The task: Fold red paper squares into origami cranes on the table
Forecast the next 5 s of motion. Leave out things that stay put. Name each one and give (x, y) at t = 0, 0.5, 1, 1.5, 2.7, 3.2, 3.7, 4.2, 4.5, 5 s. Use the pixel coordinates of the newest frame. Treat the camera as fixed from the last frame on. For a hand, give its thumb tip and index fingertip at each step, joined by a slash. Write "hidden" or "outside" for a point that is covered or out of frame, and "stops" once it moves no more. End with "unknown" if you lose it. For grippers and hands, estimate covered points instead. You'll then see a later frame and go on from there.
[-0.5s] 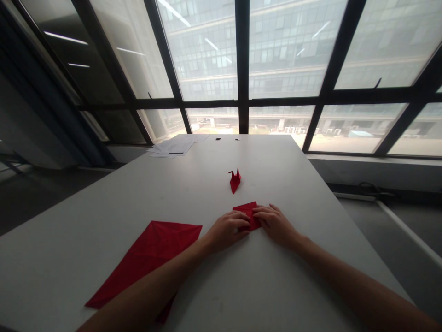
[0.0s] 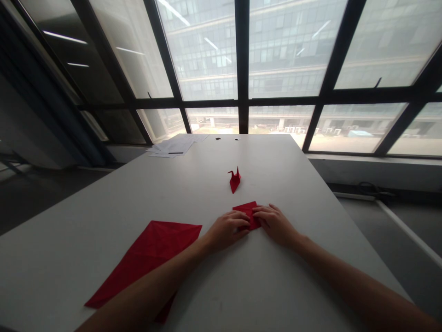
left hand: (250, 231)/(254, 228) (250, 232)/(254, 229) (248, 227)/(253, 228) (244, 226)/(255, 219) (248, 233)/(250, 227) (249, 234)/(252, 218) (250, 244)/(251, 229) (250, 237)/(250, 227) (247, 227)/(249, 227) (244, 220)/(251, 211)
right hand: (261, 217)/(250, 218) (261, 217)/(251, 217) (258, 219)/(251, 219) (253, 225)/(247, 209) (259, 217)/(255, 203) (263, 214)/(255, 210) (263, 215)/(256, 218) (265, 215)/(254, 214) (266, 221)/(253, 217) (259, 218)/(251, 212)

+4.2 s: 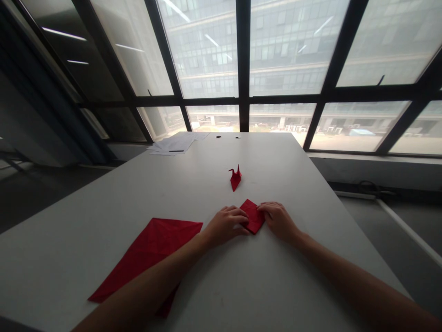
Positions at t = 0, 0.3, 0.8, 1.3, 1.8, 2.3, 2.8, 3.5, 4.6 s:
left hand: (250, 234)/(251, 224) (248, 225)/(250, 224) (245, 217)/(252, 209) (249, 233)/(251, 211) (251, 229)/(252, 215) (246, 223)/(249, 220) (246, 223)/(249, 206) (245, 224)/(244, 201) (245, 223)/(243, 203)
right hand: (266, 213)/(255, 212) (267, 219)/(254, 215) (260, 215)/(252, 209) (261, 216)/(251, 217) (256, 221)/(252, 223) (261, 211)/(260, 210) (254, 222)/(250, 224) (250, 227)/(247, 229) (249, 233)/(249, 213)

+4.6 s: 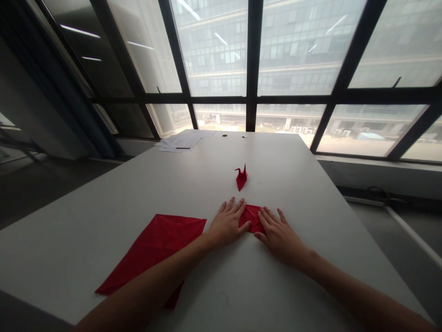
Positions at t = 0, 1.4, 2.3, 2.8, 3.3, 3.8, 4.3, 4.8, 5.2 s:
small partly folded red paper: (253, 219) (254, 216) (252, 217) (255, 215) (255, 214) (256, 213) (259, 219) (261, 222) (260, 230)
left hand: (251, 224)/(249, 203) (248, 215)/(243, 201) (246, 212)/(248, 198) (250, 211)/(244, 194) (257, 229)/(248, 192) (249, 225)/(253, 197) (244, 226)/(257, 208) (254, 227)/(269, 221) (257, 230)/(256, 209)
right hand: (254, 233)/(255, 213) (262, 222)/(259, 216) (263, 220)/(259, 218) (268, 217)/(262, 215) (269, 217)/(264, 210) (270, 212)/(266, 195) (272, 207)/(266, 204) (270, 208)/(262, 208) (261, 225)/(255, 214)

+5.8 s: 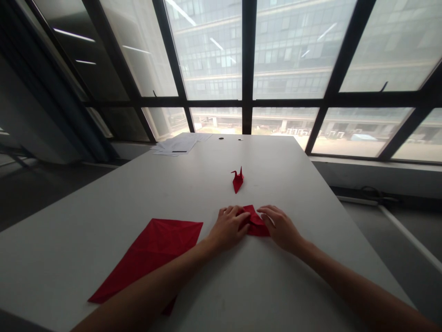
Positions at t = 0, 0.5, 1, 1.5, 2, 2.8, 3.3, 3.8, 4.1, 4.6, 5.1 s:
small partly folded red paper: (255, 222) (252, 221) (250, 217) (253, 218) (245, 219) (249, 218) (250, 219) (251, 219) (248, 219) stops
left hand: (249, 225)/(252, 215) (249, 226)/(256, 214) (254, 233)/(258, 213) (254, 232)/(256, 213) (245, 231)/(241, 210) (251, 235)/(252, 213) (251, 236)/(252, 212) (246, 225)/(250, 212) (240, 218)/(243, 217) (239, 219)/(238, 204) (239, 219)/(237, 203)
right hand: (263, 214)/(257, 214) (269, 224)/(258, 214) (251, 231)/(248, 211) (256, 224)/(269, 207) (251, 230)/(252, 210) (254, 224)/(256, 206) (251, 232)/(261, 212) (255, 225)/(262, 208) (258, 221)/(259, 208) (260, 220)/(256, 220) (261, 220)/(257, 218)

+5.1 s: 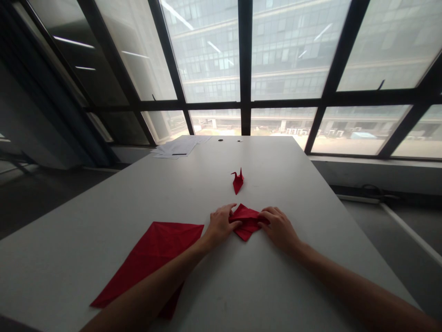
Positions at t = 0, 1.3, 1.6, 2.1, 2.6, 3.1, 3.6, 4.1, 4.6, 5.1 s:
small partly folded red paper: (247, 221) (253, 221) (255, 219) (254, 218) (251, 211) (251, 218) (255, 223) (255, 221) (252, 218) (251, 215)
left hand: (239, 220)/(237, 205) (249, 235)/(256, 218) (247, 233)/(256, 223) (246, 227)/(248, 230) (236, 207)/(239, 210) (242, 213)/(244, 212) (253, 238)/(260, 219) (250, 232)/(253, 227) (244, 222)/(253, 219) (245, 234)/(239, 213)
right hand: (261, 221)/(257, 218) (259, 222)/(251, 217) (260, 225)/(249, 216) (259, 222)/(252, 211) (265, 212)/(262, 207) (265, 211)/(263, 207) (264, 221)/(252, 214) (264, 231)/(250, 226) (261, 220)/(253, 218) (260, 223)/(253, 222)

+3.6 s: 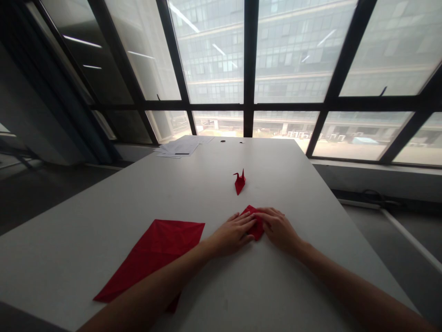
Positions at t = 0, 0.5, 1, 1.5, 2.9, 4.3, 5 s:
small partly folded red paper: (256, 223) (257, 221) (253, 218) (253, 216) (259, 234) (260, 219) (256, 217)
left hand: (254, 238)/(261, 219) (251, 232)/(254, 227) (246, 222)/(255, 219) (246, 234)/(241, 213) (252, 230)/(254, 223) (246, 219)/(243, 223) (242, 217)/(247, 207)
right hand: (266, 221)/(254, 214) (265, 232)/(252, 226) (263, 221)/(254, 218) (261, 224)/(254, 223) (258, 224)/(258, 232) (262, 224)/(253, 223) (264, 223)/(257, 218)

